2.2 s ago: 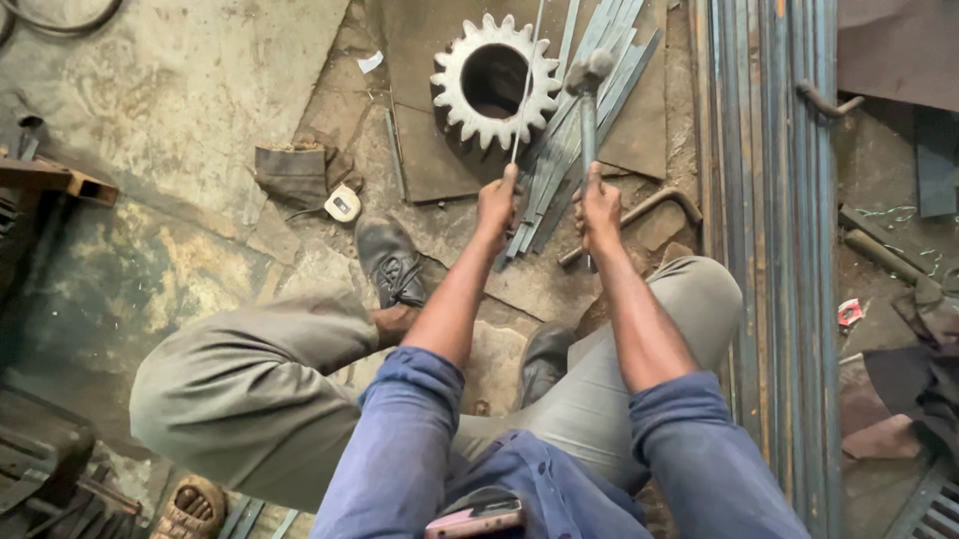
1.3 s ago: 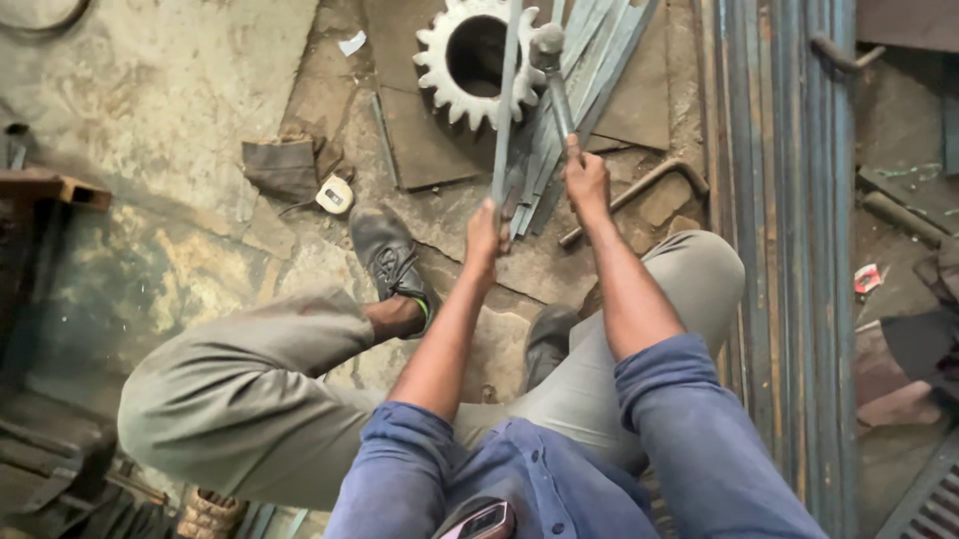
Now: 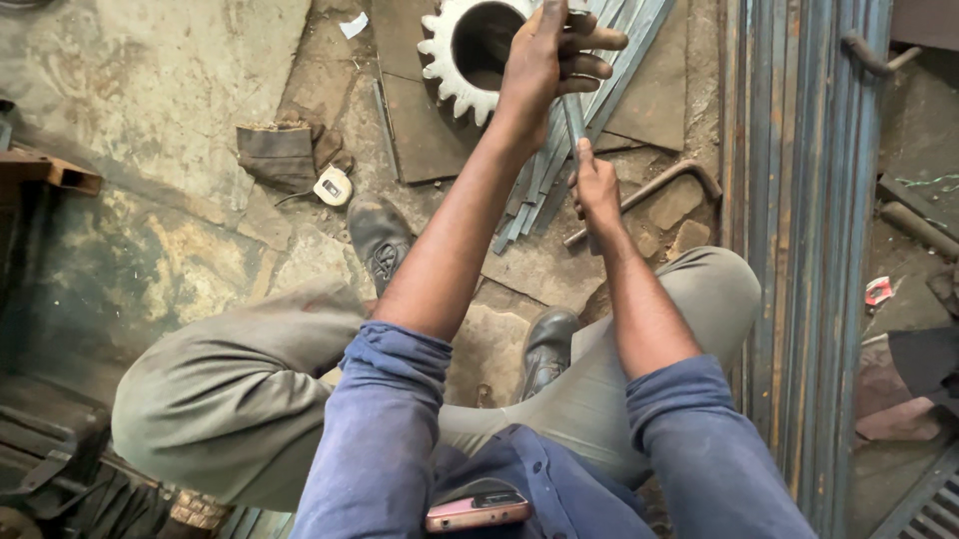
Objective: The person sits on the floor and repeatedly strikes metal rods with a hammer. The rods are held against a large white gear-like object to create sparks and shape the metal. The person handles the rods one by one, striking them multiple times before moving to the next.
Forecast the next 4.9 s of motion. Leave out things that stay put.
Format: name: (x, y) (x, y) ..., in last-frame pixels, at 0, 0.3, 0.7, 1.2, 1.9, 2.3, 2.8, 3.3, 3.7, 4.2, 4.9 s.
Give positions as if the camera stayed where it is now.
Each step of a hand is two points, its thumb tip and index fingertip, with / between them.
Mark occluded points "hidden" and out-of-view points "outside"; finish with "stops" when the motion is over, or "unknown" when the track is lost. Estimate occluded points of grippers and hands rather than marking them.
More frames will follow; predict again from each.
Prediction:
metal-handled hammer: (574, 117) (578, 117) (590, 75) (568, 82) (567, 123) (570, 131) (569, 133) (618, 85) (573, 69) (585, 78) (627, 141)
flat metal strip: (566, 12) (526, 63) (506, 108) (502, 165) (516, 88) (553, 25) (563, 28) (500, 99) (507, 108) (530, 110) (557, 59)
left hand: outside/(585, 22) (527, 104)/(531, 105) (496, 179)/(499, 186) (487, 248)/(490, 257) (516, 155)/(523, 144) (539, 37)/(580, 37) (537, 25)/(575, 38) (488, 188)/(483, 197) (488, 230)/(486, 237) (479, 276)/(476, 266) (549, 127)/(572, 125)
right hand: (584, 140)/(575, 183) (593, 139)/(577, 180) (602, 128)/(587, 164) (581, 126)/(571, 159) (577, 149)/(572, 187) (579, 146)/(571, 184) (579, 146)/(570, 186) (619, 131)/(597, 158) (584, 109)/(577, 144) (588, 111)/(587, 143) (634, 135)/(615, 163)

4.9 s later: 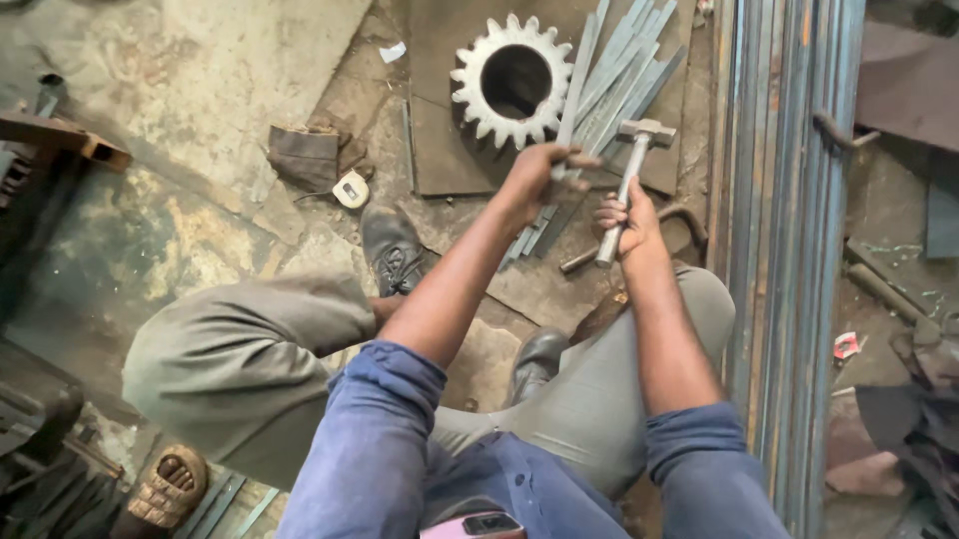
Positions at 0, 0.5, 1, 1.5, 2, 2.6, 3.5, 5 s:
metal-handled hammer: (629, 177) (621, 188) (610, 214) (626, 163) (669, 106) (639, 101) (612, 95) (653, 186)
flat metal strip: (577, 90) (635, 54) (638, 50) (573, 89) (548, 106) (531, 145) (554, 184) hidden
left hand: (562, 150)/(583, 151) (628, 73)/(657, 103) (629, 71)/(668, 85) (575, 124)/(581, 138) (519, 178)/(511, 214) (504, 237)/(496, 249) (509, 268)/(507, 275) (45, 280)/(95, 279)
right hand: (636, 173)/(616, 196) (634, 171)/(616, 187) (627, 168)/(619, 189) (634, 165)/(609, 191) (648, 173)/(620, 178) (628, 162)/(608, 177) (611, 142)/(604, 163) (651, 152)/(655, 177)

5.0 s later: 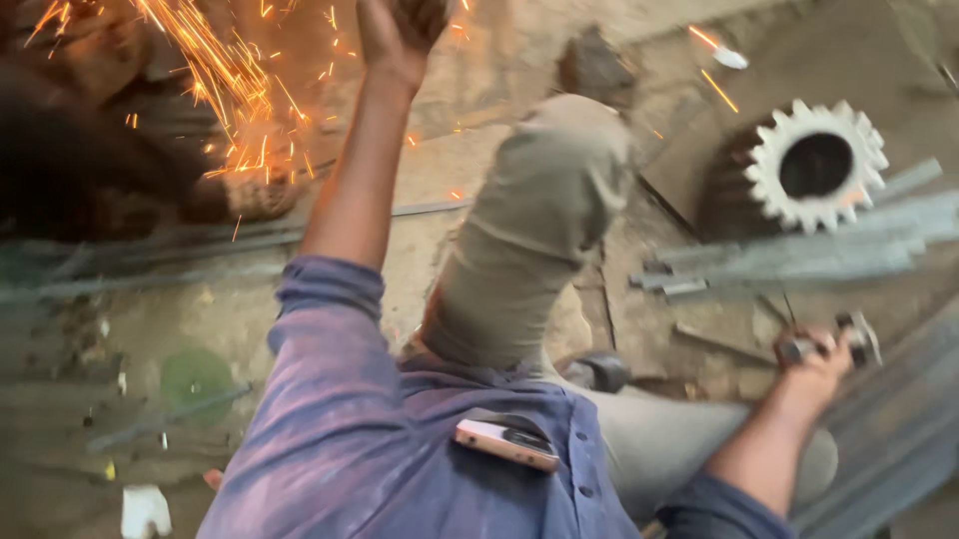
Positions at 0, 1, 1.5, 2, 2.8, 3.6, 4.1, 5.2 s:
metal-handled hammer: (827, 344) (819, 332) (820, 342) (749, 348) (634, 296) (601, 322) (606, 315) (609, 320)
small bundle of flat metal strips: hidden hidden hidden hidden hidden hidden (487, 100) (557, 43)
left hand: outside/(426, 4) (466, 218)/(471, 223) (462, 245)/(462, 245) (489, 213)/(492, 206) (535, 205)/(534, 199) (430, 25)/outside (460, 91)/(437, 74) (520, 106)/(521, 54)
right hand: (858, 320)/(838, 340) (827, 310)/(820, 331) (828, 331)/(823, 331) (746, 347)/(734, 343) (610, 297)/(612, 303) (598, 316)/(588, 316) (609, 312)/(596, 310) (602, 354)/(620, 337)

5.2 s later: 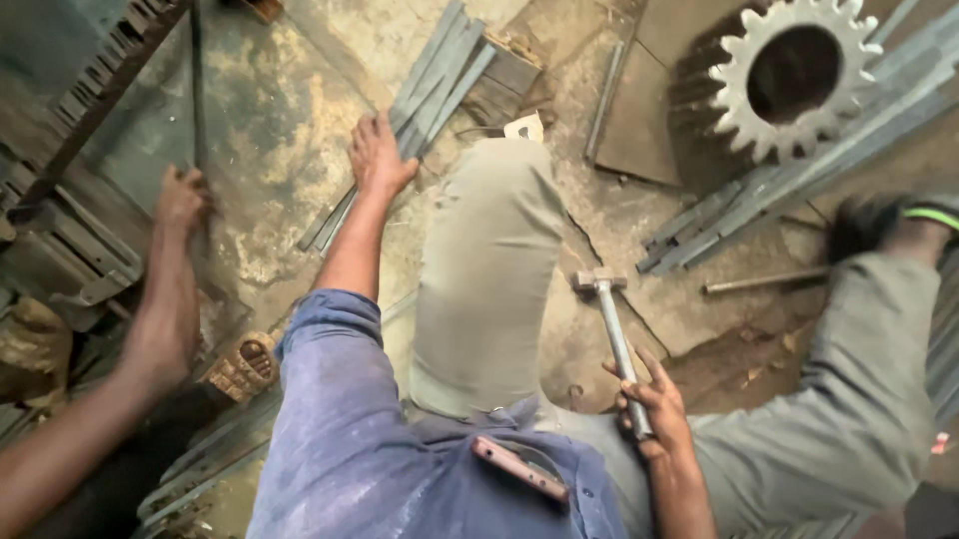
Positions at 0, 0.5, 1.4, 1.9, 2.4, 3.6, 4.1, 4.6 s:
metal-handled hammer: (617, 341) (618, 368) (628, 369) (630, 362) (625, 332) (608, 314) (600, 289) (598, 300)
flat metal strip: hidden (377, 238) (377, 238) (375, 233) (412, 186) outside (885, 3) (870, 22)
small tape measure: (523, 130) (517, 135) (488, 208) (469, 257) (469, 257) hidden hidden hidden
brown work glove: (506, 85) (498, 87) (594, 186) (760, 358) stops
small bundle of flat metal strips: (408, 123) (410, 152) stops
left hand: (418, 161)/(388, 113) (516, 156)/(496, 103) (555, 226)/(549, 198) (399, 251)/(403, 222) (428, 189)/(416, 174) (711, 67)/(719, 65) (826, 54)/(833, 73) (757, 90)/(764, 121)
right hand: (627, 387)/(637, 349) (628, 390)/(651, 353) (636, 388)/(657, 348) (638, 375)/(654, 334) (632, 362)/(644, 328) (616, 342)/(616, 320) (607, 330)/(607, 308) (603, 331)/(607, 305)

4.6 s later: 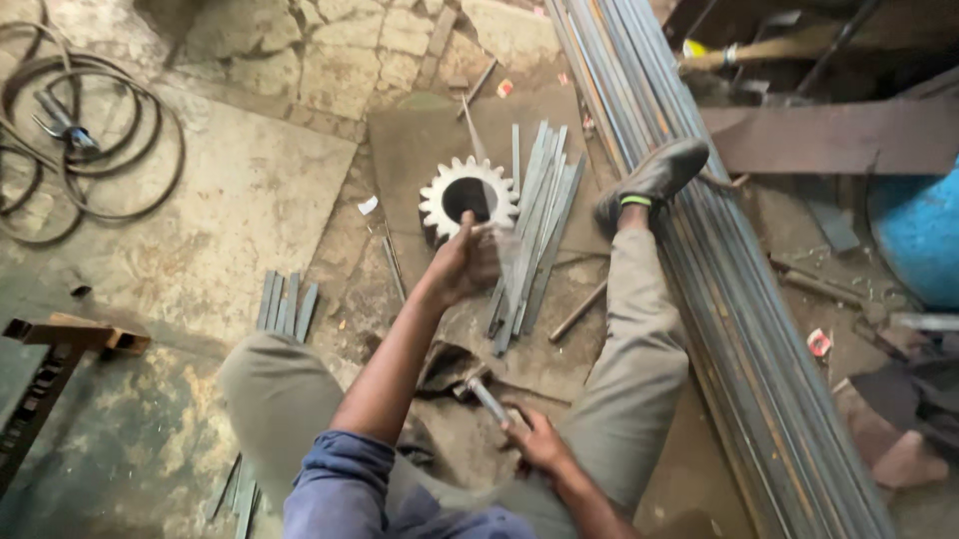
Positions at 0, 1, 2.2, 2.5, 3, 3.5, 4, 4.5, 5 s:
metal-handled hammer: (489, 403) (613, 207) (521, 167) (529, 198) (565, 258) (573, 303) (578, 311) (561, 262) (623, 235)
flat metal strip: (482, 168) (477, 274) (472, 272) (472, 278) (502, 245) (516, 248) (522, 252) (493, 264) (517, 225)
left hand: (468, 221)/(491, 231) (473, 304)/(481, 314) (469, 301)/(476, 310) (468, 308)/(475, 315) (504, 268)/(539, 263) (519, 242)/(548, 263) (520, 240)/(549, 270) (490, 302)/(494, 311) (491, 271)/(489, 272)
right hand: (503, 426)/(501, 403) (585, 260)/(604, 227) (526, 202)/(531, 188) (542, 238)/(549, 232) (572, 306)/(584, 295) (570, 309)/(581, 307) (568, 309)/(576, 304) (571, 311)/(566, 329) (612, 296)/(598, 296)

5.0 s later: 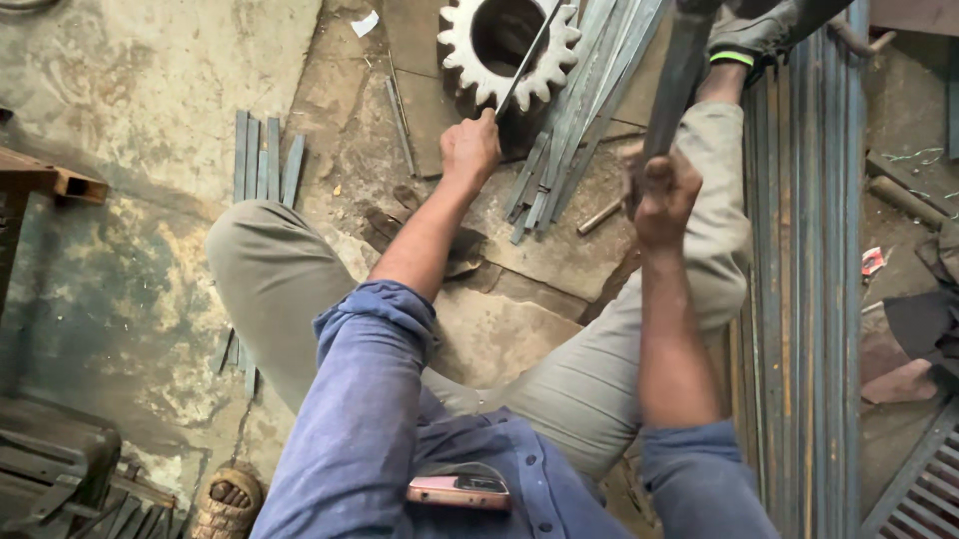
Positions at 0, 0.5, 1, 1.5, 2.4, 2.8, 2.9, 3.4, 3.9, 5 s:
metal-handled hammer: (677, 78) (604, 46) (560, 62) (554, 93) (560, 104) (572, 88) (576, 88) (559, 69) (572, 107) (647, 3)
flat metal strip: (527, 63) (513, 68) (485, 105) (520, 9) (516, 112) (563, 72) (566, 69) (575, 87) (501, 103) (500, 101)
left hand: (491, 127)/(488, 128) (460, 162)/(461, 157) (445, 191)/(443, 183) (499, 97)/(498, 71) (506, 210)/(525, 221) (558, 109)/(583, 121) (562, 101)/(589, 117) (559, 77)/(625, 92) (498, 164)/(498, 170) (488, 212)/(484, 233)
right hand: (650, 164)/(628, 163) (619, 116)/(604, 136) (582, 131)/(586, 145) (572, 150)/(570, 172) (574, 157)/(571, 182) (585, 175)/(582, 185) (586, 176)/(584, 188) (588, 176)/(582, 188) (588, 162)/(580, 187) (643, 49)/(611, 51)

